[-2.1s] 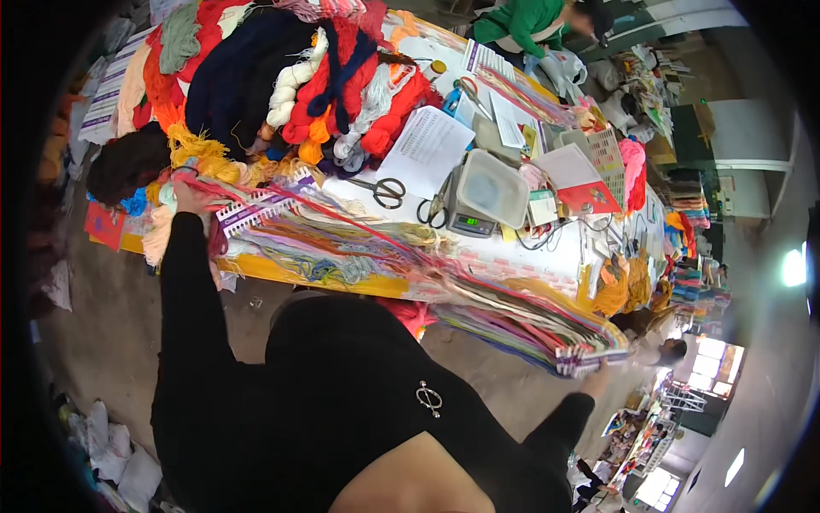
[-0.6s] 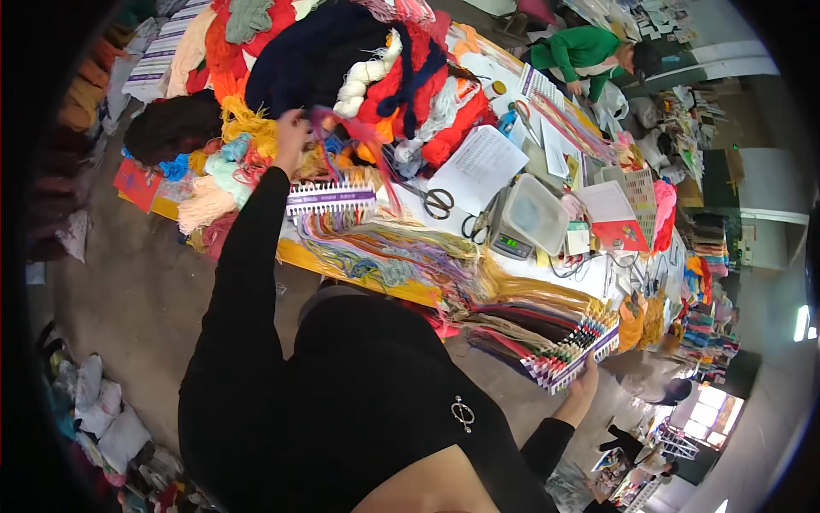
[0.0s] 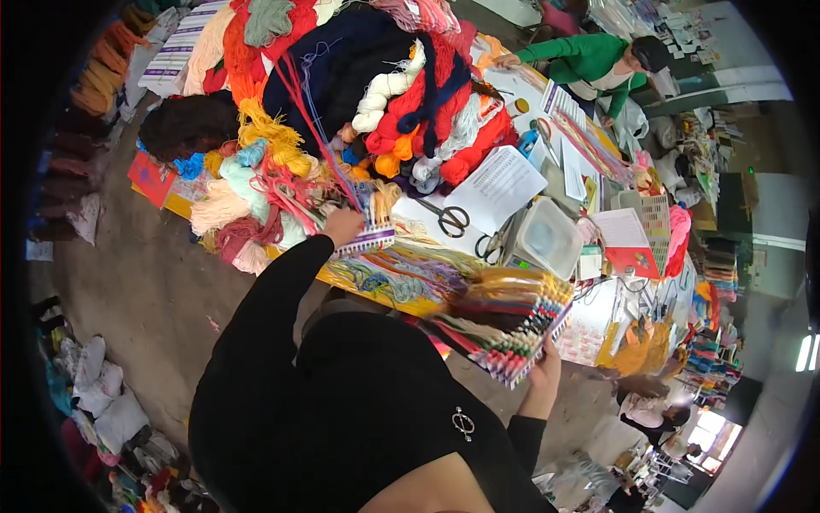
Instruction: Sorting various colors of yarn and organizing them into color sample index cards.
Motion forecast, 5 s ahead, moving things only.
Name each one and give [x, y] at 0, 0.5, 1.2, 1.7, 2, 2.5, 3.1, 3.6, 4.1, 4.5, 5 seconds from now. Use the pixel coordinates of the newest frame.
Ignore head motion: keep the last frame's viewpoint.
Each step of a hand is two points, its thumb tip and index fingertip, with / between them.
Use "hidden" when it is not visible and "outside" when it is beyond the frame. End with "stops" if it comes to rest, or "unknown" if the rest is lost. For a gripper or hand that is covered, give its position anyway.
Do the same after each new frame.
bundle of yarn-threaded sample cards: [525, 333] [429, 268] [446, 267] [584, 389] [607, 405] [596, 397] [503, 332] [497, 315] [503, 326] [512, 336] [409, 266]
yarn-threaded sample card: [363, 236] [386, 238] hidden hidden hidden hidden hidden hidden hidden hidden hidden
yarn-threaded sample card: hidden hidden hidden hidden [328, 213] [328, 213] [363, 255] [349, 255] [356, 255] [351, 226] hidden
left hand: [356, 229]/[356, 224] [397, 233]/[395, 235] [387, 285]/[382, 280] [381, 208]/[387, 186] [321, 151]/[333, 154] [223, 152]/[221, 151] [364, 250]/[362, 244] [344, 226]/[344, 223] [349, 250]/[347, 241] [369, 225]/[368, 222] [397, 248]/[393, 248]
right hand: [550, 334]/[540, 325] [456, 262]/[442, 256] [459, 251]/[450, 250] [594, 393]/[595, 383] [610, 416]/[617, 409] [596, 417]/[612, 401] [524, 326]/[514, 319] [515, 312]/[505, 303] [522, 319]/[511, 312] [533, 338]/[522, 323] [430, 267]/[424, 260]

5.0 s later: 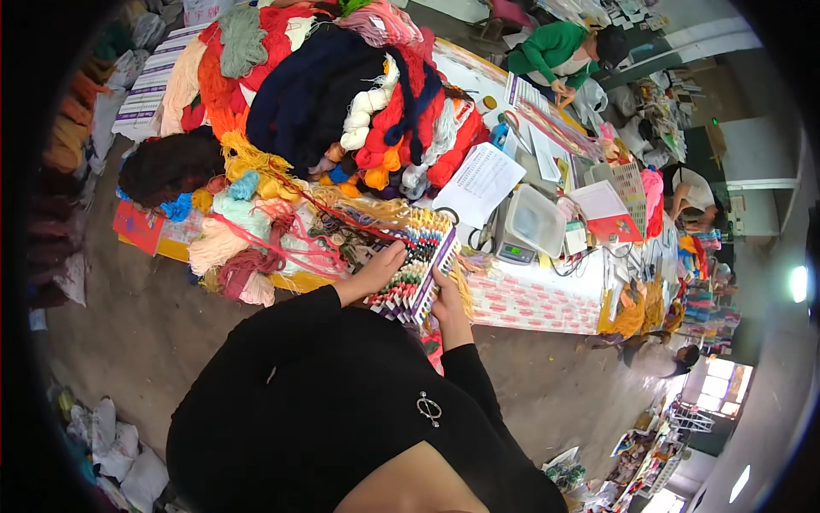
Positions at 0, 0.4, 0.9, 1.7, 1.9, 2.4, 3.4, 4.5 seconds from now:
bundle of yarn-threaded sample cards: [416, 269] [432, 272] [585, 368] [529, 307] [502, 309] [451, 275] [472, 291] [510, 323]
yarn-threaded sample card: hidden hidden [355, 267] [339, 238] [351, 238] [387, 232] hidden hidden
left hand: [405, 254]/[400, 255] [372, 296]/[373, 296] [348, 249]/[346, 242] [334, 237]/[328, 234] [341, 240]/[331, 234] [378, 224]/[373, 230] [366, 266]/[369, 264] [341, 238]/[339, 241]
right hand: [436, 267]/[428, 261] [451, 267]/[444, 263] [600, 363]/[592, 353] [549, 309]/[543, 303] [522, 306]/[516, 299] [473, 276]/[467, 268] [496, 288]/[488, 278] [548, 322]/[539, 312]

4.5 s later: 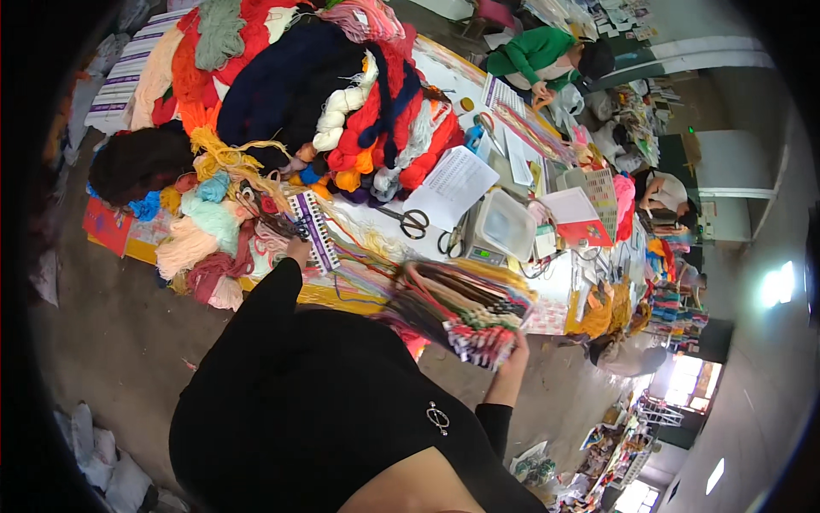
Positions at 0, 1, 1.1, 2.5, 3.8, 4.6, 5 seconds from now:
bundle of yarn-threaded sample cards: [480, 327] [472, 308] [510, 328] [546, 315] hidden hidden hidden
left hand: [313, 240]/[312, 242] [468, 282]/[465, 281] [454, 258]/[452, 255] [339, 312]/[337, 316] [160, 413]/[166, 413] [88, 350]/[90, 348] [80, 304]/[81, 306]
right hand: [519, 329]/[510, 319] [515, 325]/[505, 316] [550, 343]/[543, 339] [465, 323]/[462, 323] [213, 223]/[215, 216] [129, 117]/[130, 93] [136, 97]/[137, 88]

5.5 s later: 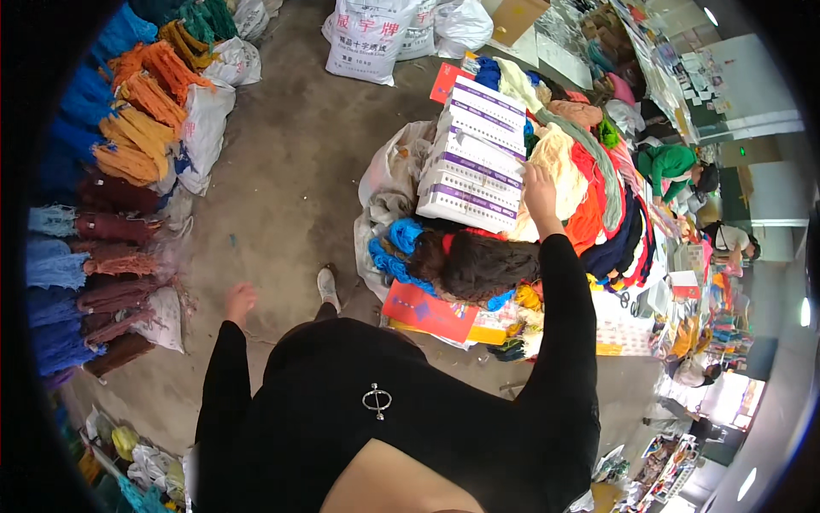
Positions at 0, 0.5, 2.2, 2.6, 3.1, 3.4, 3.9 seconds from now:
stack of blank white-and-purple cards: [468, 205] [468, 205] [468, 205] [468, 205] [476, 208] [475, 207] [482, 219]
left hand: [247, 286]/[250, 286] [280, 308]/[282, 316] [450, 206]/[452, 196] [448, 202]/[452, 195] [456, 179]/[458, 178] [454, 179]/[458, 177] [453, 205]/[453, 199]
right hand: [527, 178]/[526, 164] [500, 196]/[499, 185] [509, 219]/[506, 218] [503, 230]/[497, 226] [488, 221]/[483, 218] [488, 218]/[482, 217] [484, 240]/[484, 235]

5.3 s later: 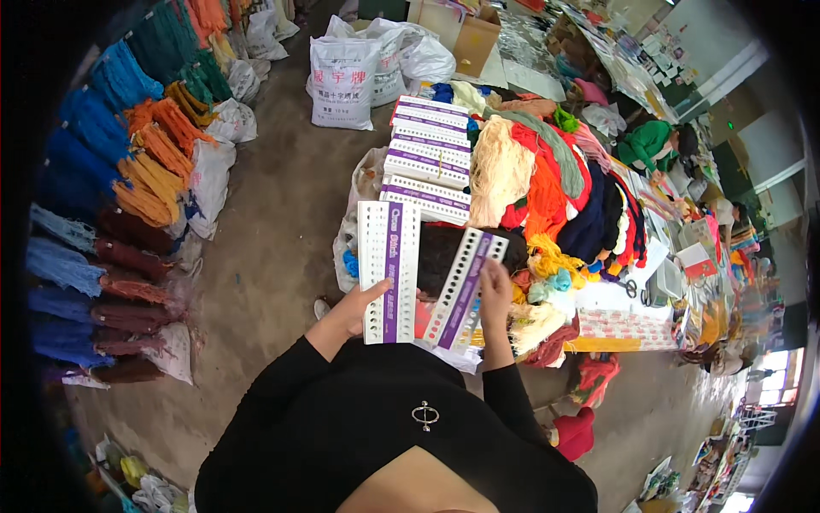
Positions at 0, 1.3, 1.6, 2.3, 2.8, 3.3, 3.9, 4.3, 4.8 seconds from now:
stack of blank white-and-purple cards: [389, 272] [396, 276] [393, 272] [396, 271] [399, 268] [402, 271] [410, 277] [397, 271] [394, 270]
small bunch of blank white-and-purple cards: [465, 289] [448, 297] [452, 286] [471, 291] [478, 281] [443, 286] [447, 321] [457, 288] [482, 287]
left hand: [391, 282]/[407, 279] [395, 286]/[402, 279] [389, 281]/[399, 278] [400, 285]/[409, 277] [399, 278]/[413, 278] [403, 286]/[409, 277] stops
right hand: [482, 269]/[489, 255] [460, 284]/[457, 275] [467, 275]/[469, 276] [485, 280]/[498, 259] [492, 274]/[491, 270] [452, 275]/[454, 280] [442, 280]/[445, 280] [470, 280]/[467, 270] [495, 278]/[503, 267]

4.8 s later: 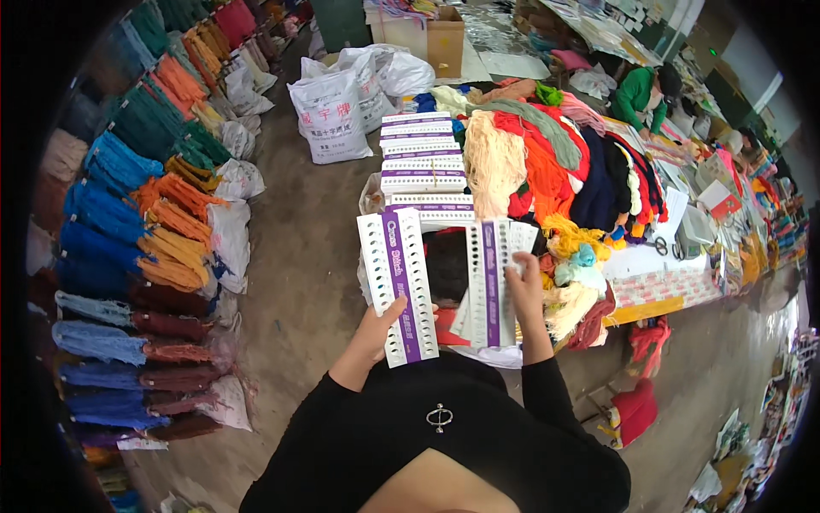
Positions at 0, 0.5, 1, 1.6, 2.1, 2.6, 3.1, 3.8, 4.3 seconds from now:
stack of blank white-and-purple cards: [398, 286] [422, 292] [401, 270] [430, 207] [436, 212] [420, 198] stops
small bunch of blank white-and-purple cards: [495, 282] [462, 320] [495, 280] [457, 288] [449, 284] [429, 237] [424, 234] [452, 346] [463, 369]
left hand: [407, 300]/[420, 292] [428, 309]/[430, 293] [411, 286]/[421, 282] [419, 229]/[421, 220] [418, 221]/[426, 204] [400, 199]/[401, 186] [395, 202]/[393, 195] [457, 223]/[473, 219] [445, 231]/[471, 219]
right hand: [505, 270]/[511, 257] [447, 290]/[456, 289] [505, 264]/[496, 252] [488, 296]/[481, 283] [476, 293]/[469, 280] [453, 242]/[446, 231] [441, 234]/[438, 226] [466, 355]/[465, 345] [476, 377]/[473, 365]

